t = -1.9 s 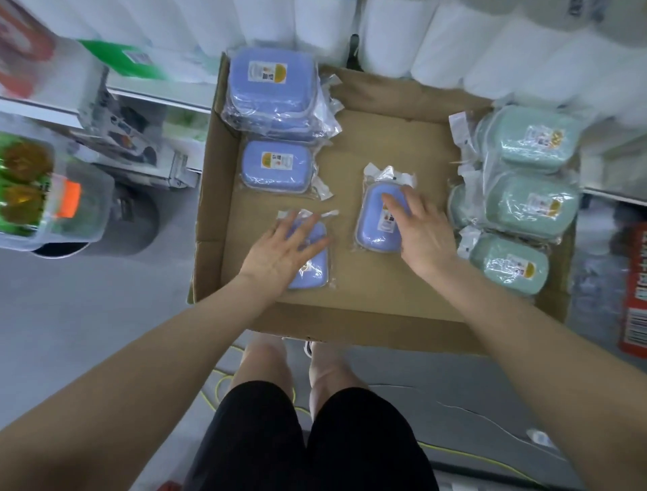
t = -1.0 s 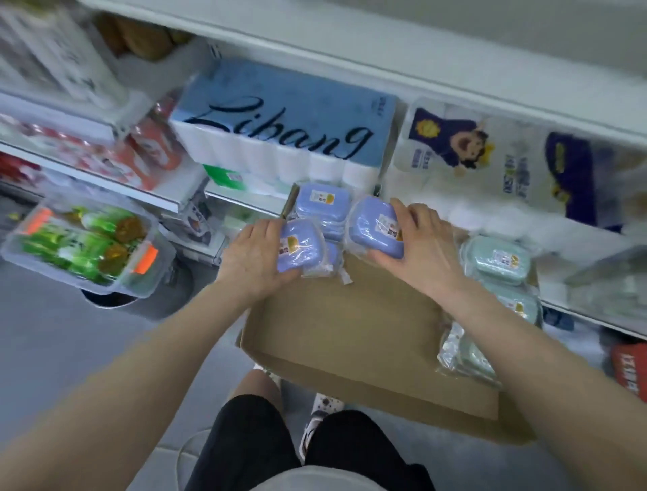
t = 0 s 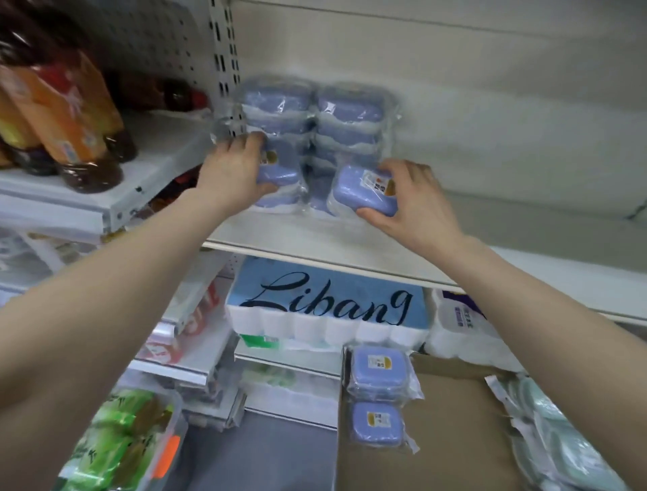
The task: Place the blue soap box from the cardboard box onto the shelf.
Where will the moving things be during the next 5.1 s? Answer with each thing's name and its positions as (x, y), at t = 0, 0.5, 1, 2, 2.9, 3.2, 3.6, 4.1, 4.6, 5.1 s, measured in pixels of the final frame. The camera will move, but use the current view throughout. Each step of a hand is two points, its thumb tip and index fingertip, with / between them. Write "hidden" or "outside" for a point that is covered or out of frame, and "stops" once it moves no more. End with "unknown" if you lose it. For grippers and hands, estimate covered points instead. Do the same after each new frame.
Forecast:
blue soap box: (366, 189) (334, 175) (330, 175) (337, 180) stops
blue soap box: (380, 366) (380, 366) (380, 366) (380, 366) (374, 364) (432, 397) (465, 478) outside outside outside
blue soap box: (377, 423) (377, 423) (377, 423) (377, 423) (377, 423) (376, 422) (378, 429) outside outside outside
left hand: (272, 186)/(256, 141) (270, 181)/(268, 158) (266, 206)/(270, 154) (331, 260)/(333, 223) (370, 487)/(371, 451) (364, 455)/(369, 419) (375, 453)/(372, 416) outside/(399, 484) outside outside/(452, 482)
right hand: (362, 210)/(383, 174) (332, 186)/(343, 166) (338, 212)/(338, 167) (435, 279)/(436, 236) (383, 388)/(375, 349) (434, 418)/(441, 378) outside/(475, 465) outside/(478, 470) outside/(487, 470) outside/(498, 474)

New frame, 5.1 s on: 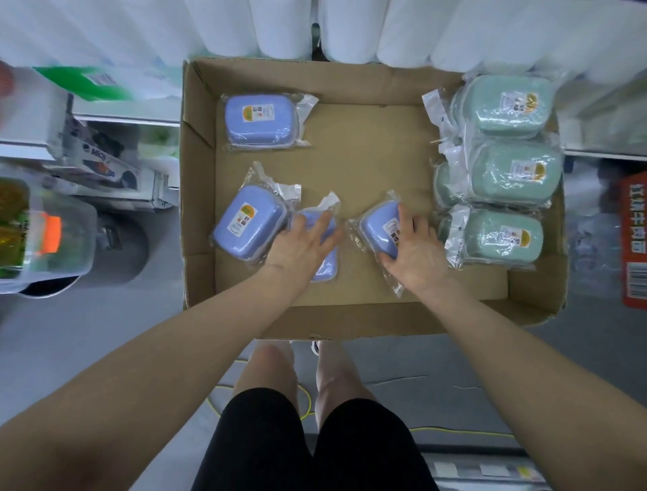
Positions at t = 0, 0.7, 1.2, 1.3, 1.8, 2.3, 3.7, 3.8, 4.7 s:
blue soap box: (387, 228) (421, 142) hidden hidden hidden hidden hidden hidden hidden
blue soap box: (315, 244) (310, 186) outside hidden hidden hidden hidden hidden hidden
left hand: (300, 265)/(342, 219) (299, 222)/(287, 156) outside unknown
right hand: (378, 251)/(405, 205) (404, 183)/(451, 101) unknown

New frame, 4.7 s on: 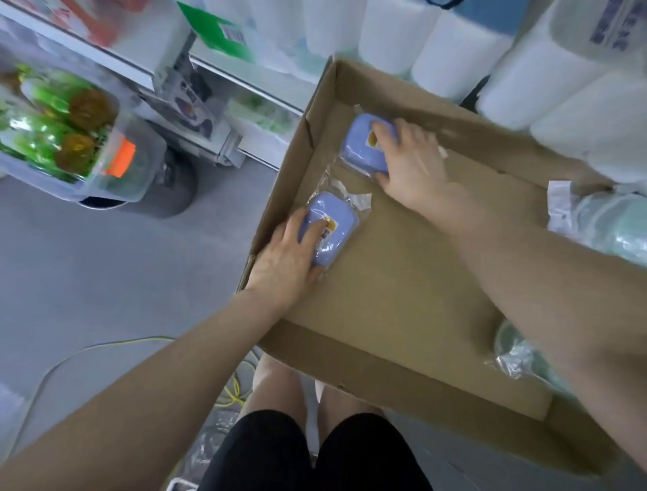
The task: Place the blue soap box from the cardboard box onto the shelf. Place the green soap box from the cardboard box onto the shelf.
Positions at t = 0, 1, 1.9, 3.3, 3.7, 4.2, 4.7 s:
blue soap box: (326, 229) (369, 257) hidden hidden hidden hidden hidden
blue soap box: (374, 144) (450, 245) hidden hidden hidden hidden hidden
left hand: (320, 265)/(323, 222) (347, 272)/(379, 235) unknown
right hand: (378, 176)/(380, 127) (438, 270)/(470, 227) unknown

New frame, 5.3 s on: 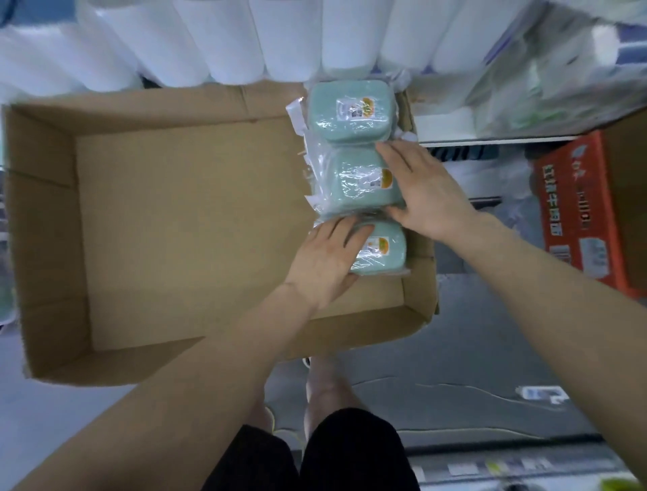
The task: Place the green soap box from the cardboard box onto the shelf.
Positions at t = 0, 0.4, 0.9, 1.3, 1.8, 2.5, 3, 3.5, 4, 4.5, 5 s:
green soap box: (370, 246) (217, 260) (167, 269) (163, 270) (96, 257) hidden hidden hidden hidden hidden hidden
green soap box: (364, 177) (303, 196) (239, 212) (234, 224) (224, 193) hidden hidden outside outside outside outside
left hand: (353, 281)/(364, 229) (220, 296)/(197, 246) (176, 303)/(152, 249) (175, 298)/(153, 250) (118, 291)/(63, 245) unknown
right hand: (387, 212)/(383, 146) (312, 233)/(328, 172) (237, 247)/(250, 205) (251, 226)/(199, 225) (237, 230)/(197, 156) unknown

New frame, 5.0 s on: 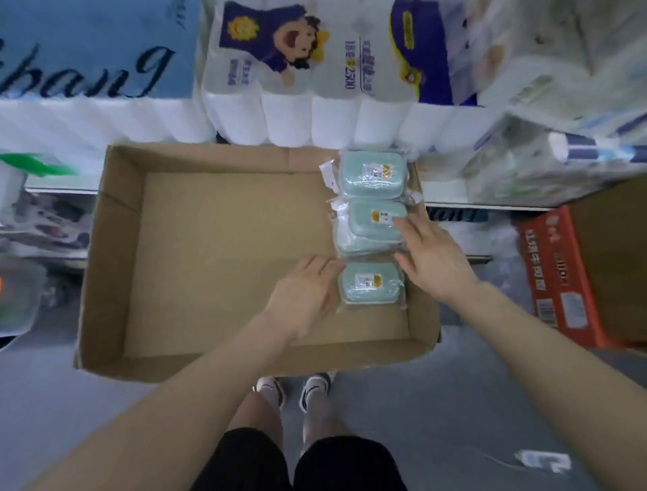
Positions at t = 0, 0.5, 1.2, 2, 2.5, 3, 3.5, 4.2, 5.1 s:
green soap box: (370, 282) (370, 288) (228, 274) (226, 276) (196, 285) (60, 135) outside outside outside
green soap box: (377, 220) (376, 221) (291, 244) (280, 261) (275, 231) (196, 94) outside outside outside
left hand: (330, 296)/(340, 265) (362, 311)/(358, 266) (226, 304)/(204, 266) (206, 297)/(245, 263) (212, 307)/(186, 264) (103, 176)/outside outside outside outside
right hand: (400, 256)/(399, 221) (376, 247)/(379, 205) (288, 265)/(290, 228) (297, 257)/(256, 255) (281, 255)/(279, 206) (214, 148)/(189, 21) outside outside outside

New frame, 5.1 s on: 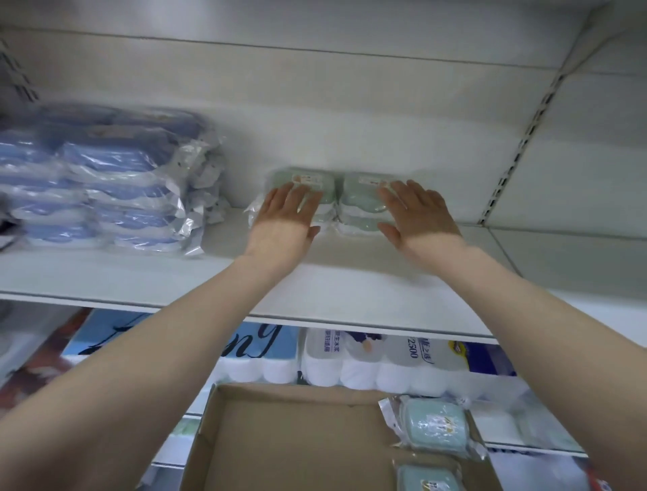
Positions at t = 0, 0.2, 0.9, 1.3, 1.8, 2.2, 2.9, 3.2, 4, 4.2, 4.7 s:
green soap box: (427, 481) (427, 481) (427, 481) outside outside outside outside outside (284, 286) (296, 220) (312, 170)
green soap box: (436, 424) (436, 424) (436, 424) (432, 423) (430, 428) outside outside outside (408, 278) (400, 225) (371, 173)
left hand: (311, 229)/(314, 193) (326, 272)/(326, 239) outside/(405, 485) outside/(417, 462) outside/(369, 478) outside outside/(335, 490) outside (289, 333)/(262, 268) (295, 250)/(275, 195) (313, 181)/(310, 156)
right hand: (383, 223)/(384, 187) (417, 270)/(416, 239) (475, 485)/(469, 452) (449, 450)/(437, 402) (446, 459)/(437, 410) outside/(403, 486) outside/(391, 483) outside/(403, 463) (415, 314)/(412, 246) (406, 261)/(411, 196) (373, 191)/(365, 162)

